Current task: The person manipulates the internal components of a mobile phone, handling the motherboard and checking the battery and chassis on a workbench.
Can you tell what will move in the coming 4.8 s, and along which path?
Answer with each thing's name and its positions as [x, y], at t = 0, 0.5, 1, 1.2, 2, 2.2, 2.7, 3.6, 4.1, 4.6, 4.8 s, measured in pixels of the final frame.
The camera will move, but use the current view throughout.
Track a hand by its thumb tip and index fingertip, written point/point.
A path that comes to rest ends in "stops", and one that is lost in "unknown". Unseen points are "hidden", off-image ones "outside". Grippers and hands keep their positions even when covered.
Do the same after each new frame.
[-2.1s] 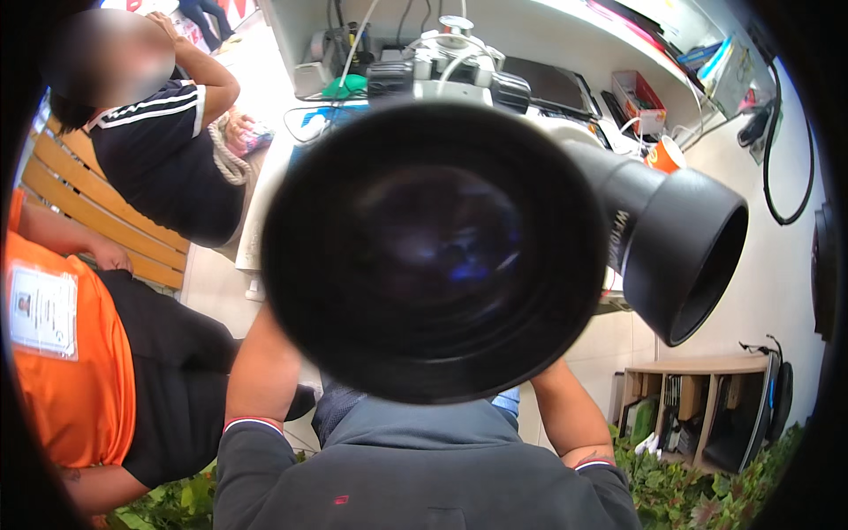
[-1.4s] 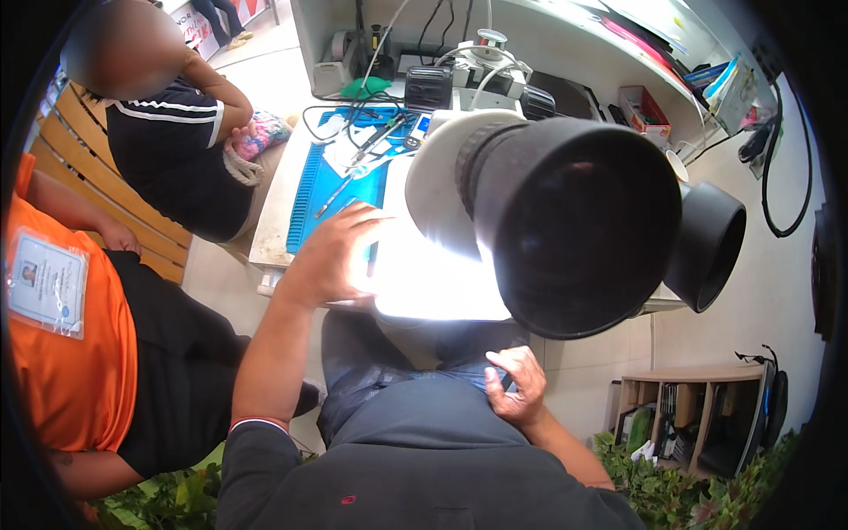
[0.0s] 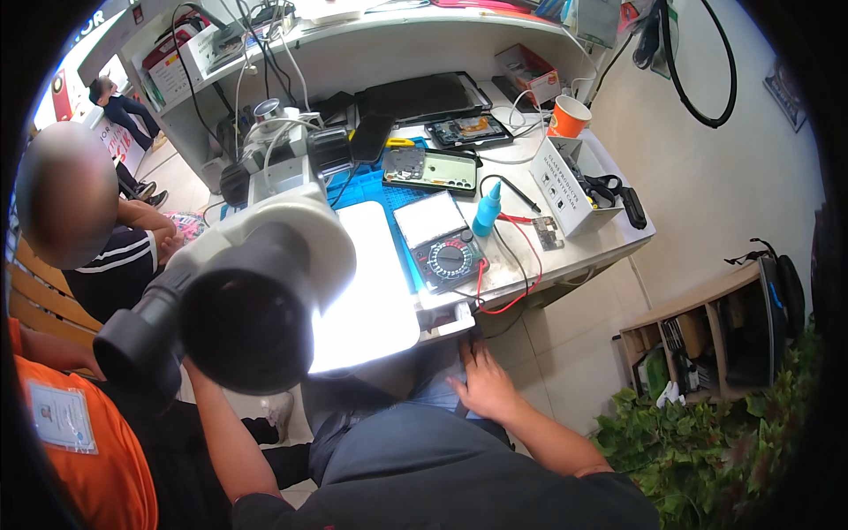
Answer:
white stereo microscope: [298, 238] [298, 238] [298, 238] [298, 238] [298, 238] [292, 235] [268, 250] [180, 314] [181, 342] [186, 333] [159, 327]
white power cable: [299, 77] [299, 77] [299, 77] [299, 77] [299, 77] [299, 77] [299, 77] [299, 77] [330, 217] [324, 108] [295, 69]
left hand: [206, 313]/[197, 302] [227, 333]/[220, 321] [311, 354]/[284, 293] [304, 342]/[288, 302] [284, 359]/[214, 270] [324, 336]/[231, 221] [262, 287]/[243, 224] [103, 423]/[89, 260] [96, 454]/[78, 334] [75, 432]/[85, 328] unknown
right hand: [451, 379]/[469, 343] [436, 384]/[461, 341] [454, 370]/[476, 340] [453, 378]/[472, 336] [447, 377]/[470, 332] [446, 376]/[470, 332] [460, 398]/[470, 355] [341, 217]/[329, 199] [299, 256]/[297, 255] [331, 136]/[321, 124] [318, 143]/[310, 131]

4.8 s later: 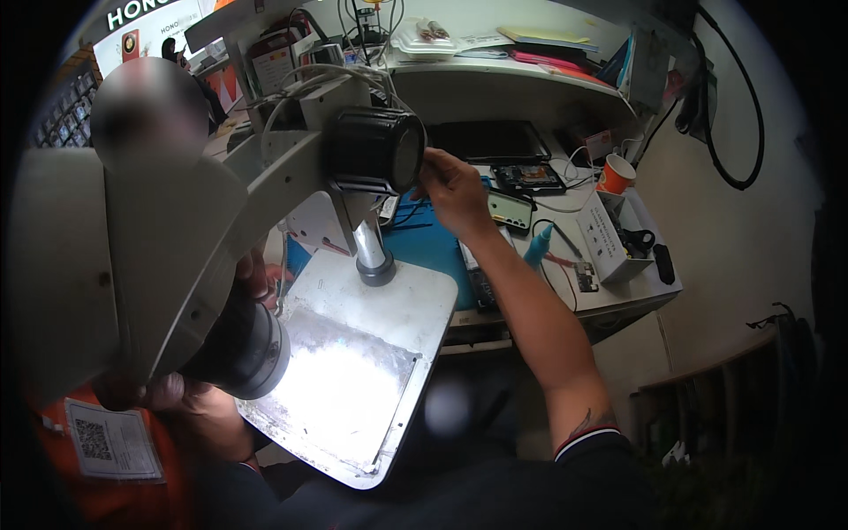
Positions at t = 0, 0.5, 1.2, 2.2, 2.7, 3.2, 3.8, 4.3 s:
white stereo microscope: [272, 265] [529, 93] outside hidden hidden hidden hidden hidden
white power cable: [395, 95] outside hidden hidden [455, 1] [356, 73] [364, 73] [366, 76]
right hand: [410, 164]/[403, 152] [399, 104]/[396, 105] [457, 15]/[448, 11] [534, 52]/[517, 41] [539, 89]/[530, 74] [447, 81]/[434, 56] [433, 92]/[426, 80] [425, 94]/[424, 89]

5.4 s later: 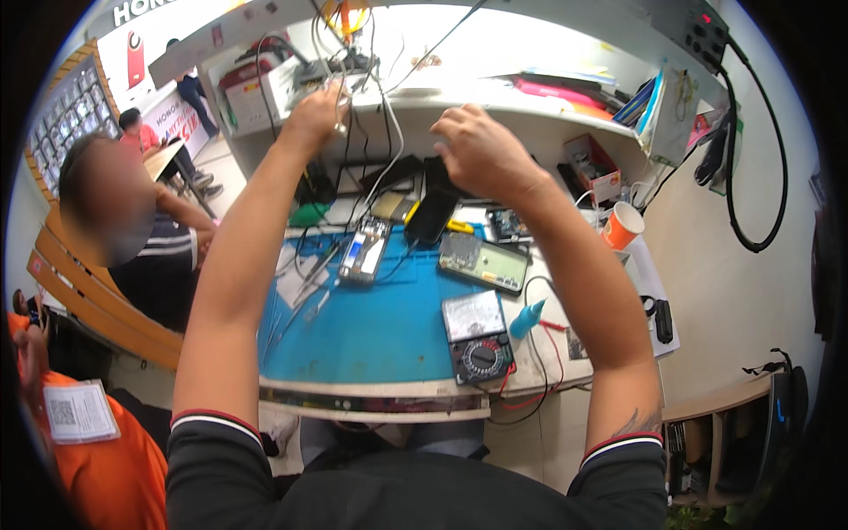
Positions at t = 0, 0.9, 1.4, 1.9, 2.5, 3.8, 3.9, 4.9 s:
open phone chassis with battery: [363, 252] [365, 249] [356, 257] [356, 257] [362, 248] [363, 246] [363, 246] [396, 321]
left hand: [345, 106]/[341, 91] [365, 253]/[350, 243] [342, 387]/[333, 372] [293, 384]/[288, 368] [302, 369]/[299, 337] [289, 369]/[284, 353] [290, 368]/[286, 351] [308, 369]/[303, 337]
right hand: [445, 148]/[445, 138] [414, 451]/[418, 446] [419, 382]/[413, 369] [370, 284]/[380, 276] [356, 250]/[381, 238] [367, 235]/[376, 239] [369, 232]/[377, 238] [401, 316]/[398, 297]

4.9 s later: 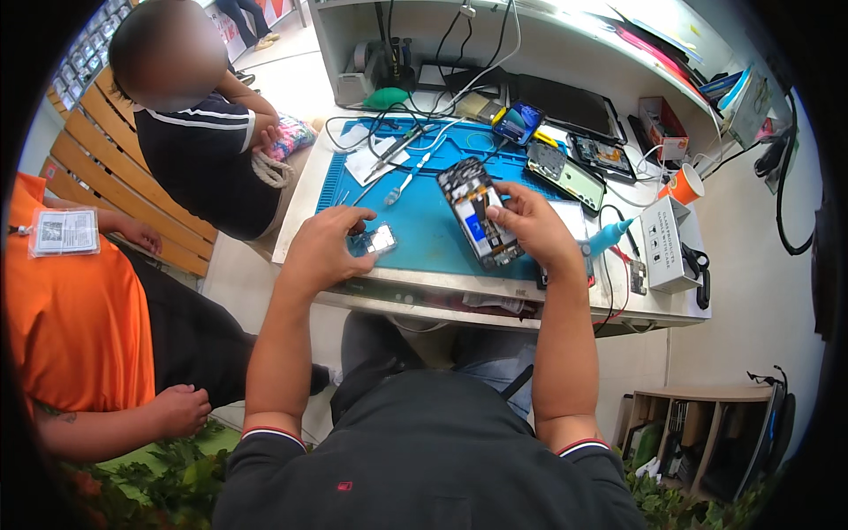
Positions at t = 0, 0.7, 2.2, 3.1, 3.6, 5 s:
open phone chassis with battery: [480, 213] [463, 239] [469, 243] [463, 241] stops
small blue phone motherboard: [374, 241] [365, 227] [441, 272] [443, 221] stops
left hand: [371, 256]/[372, 218] [333, 218]/[364, 224] [408, 304]/[420, 255] [408, 246]/[429, 205] [415, 248]/[432, 205] [422, 268]/[435, 232]
right hand: [487, 208]/[481, 191] [477, 234]/[481, 218] [445, 282]/[443, 286] [472, 264]/[479, 225] [472, 266]/[479, 237] [471, 265]/[478, 228]

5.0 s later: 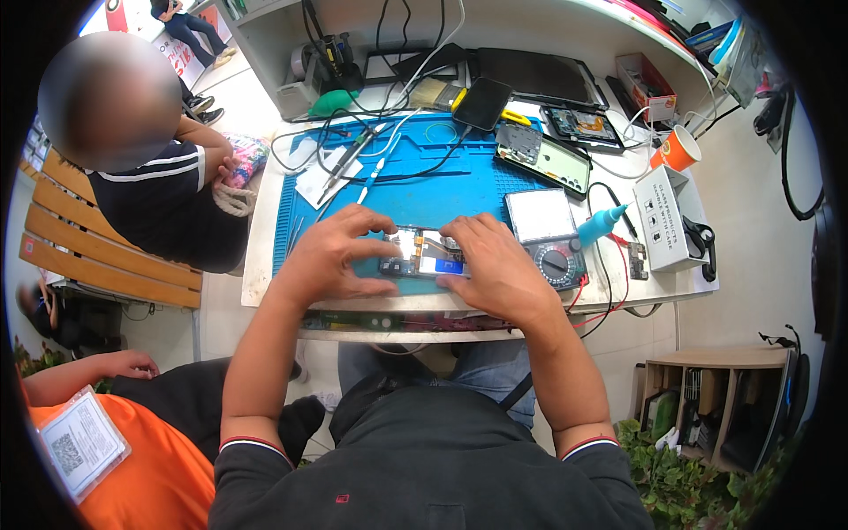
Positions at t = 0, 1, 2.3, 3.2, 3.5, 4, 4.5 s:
open phone chassis with battery: [429, 254] [427, 251] [416, 241] [424, 246] [434, 254] [443, 261] [444, 264]
small blue phone motherboard: [400, 248] [402, 242] [413, 196] [422, 198] [438, 207] [450, 217] [450, 220]
left hand: [392, 290]/[400, 250] [400, 273]/[390, 212] [420, 282]/[399, 217] [429, 304]/[402, 221] [426, 316]/[414, 231] [430, 322]/[414, 238] [431, 325]/[416, 239]
right hand: [446, 279]/[448, 236] [445, 277]/[448, 230] [444, 296]/[433, 262] [451, 301]/[437, 274] [456, 255]/[446, 246] [465, 238]/[454, 242] [461, 242]/[454, 246]

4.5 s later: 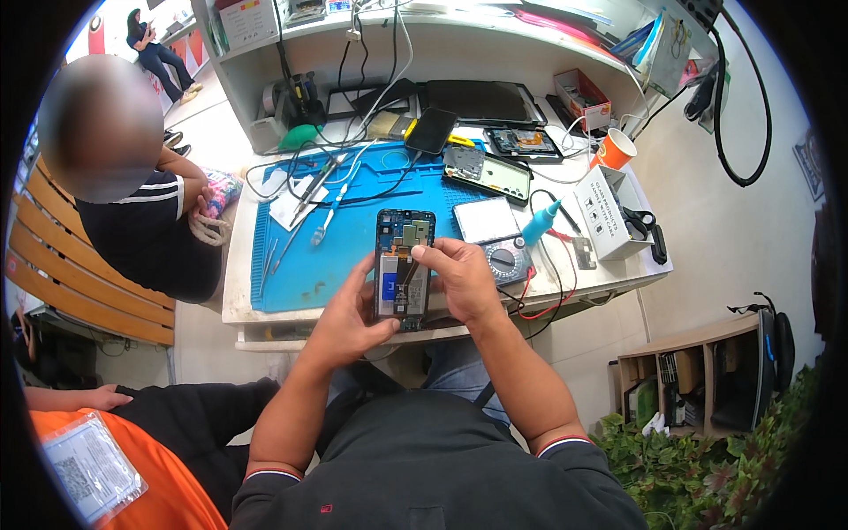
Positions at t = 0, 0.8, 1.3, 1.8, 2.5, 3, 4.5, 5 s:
open phone chassis with battery: [404, 269] [410, 271] [413, 272] [413, 275] [412, 282] [406, 276] [392, 295] [390, 296]
small blue phone motherboard: [407, 231] [414, 235] [418, 238] [417, 241] [416, 246] [407, 237] [388, 258] [387, 260]
left hand: [397, 325]/[378, 252] [400, 327]/[385, 255] [402, 328]/[387, 259] [402, 330]/[388, 262] [405, 340]/[391, 265] [393, 329]/[385, 260] [374, 274]/[375, 253] [374, 279]/[374, 254]
right hand: [417, 248]/[412, 254] [422, 256]/[413, 250] [417, 261]/[409, 247] [415, 261]/[409, 250] [411, 276]/[406, 251] [404, 329]/[397, 258] [396, 346]/[389, 285] [396, 347]/[391, 286]

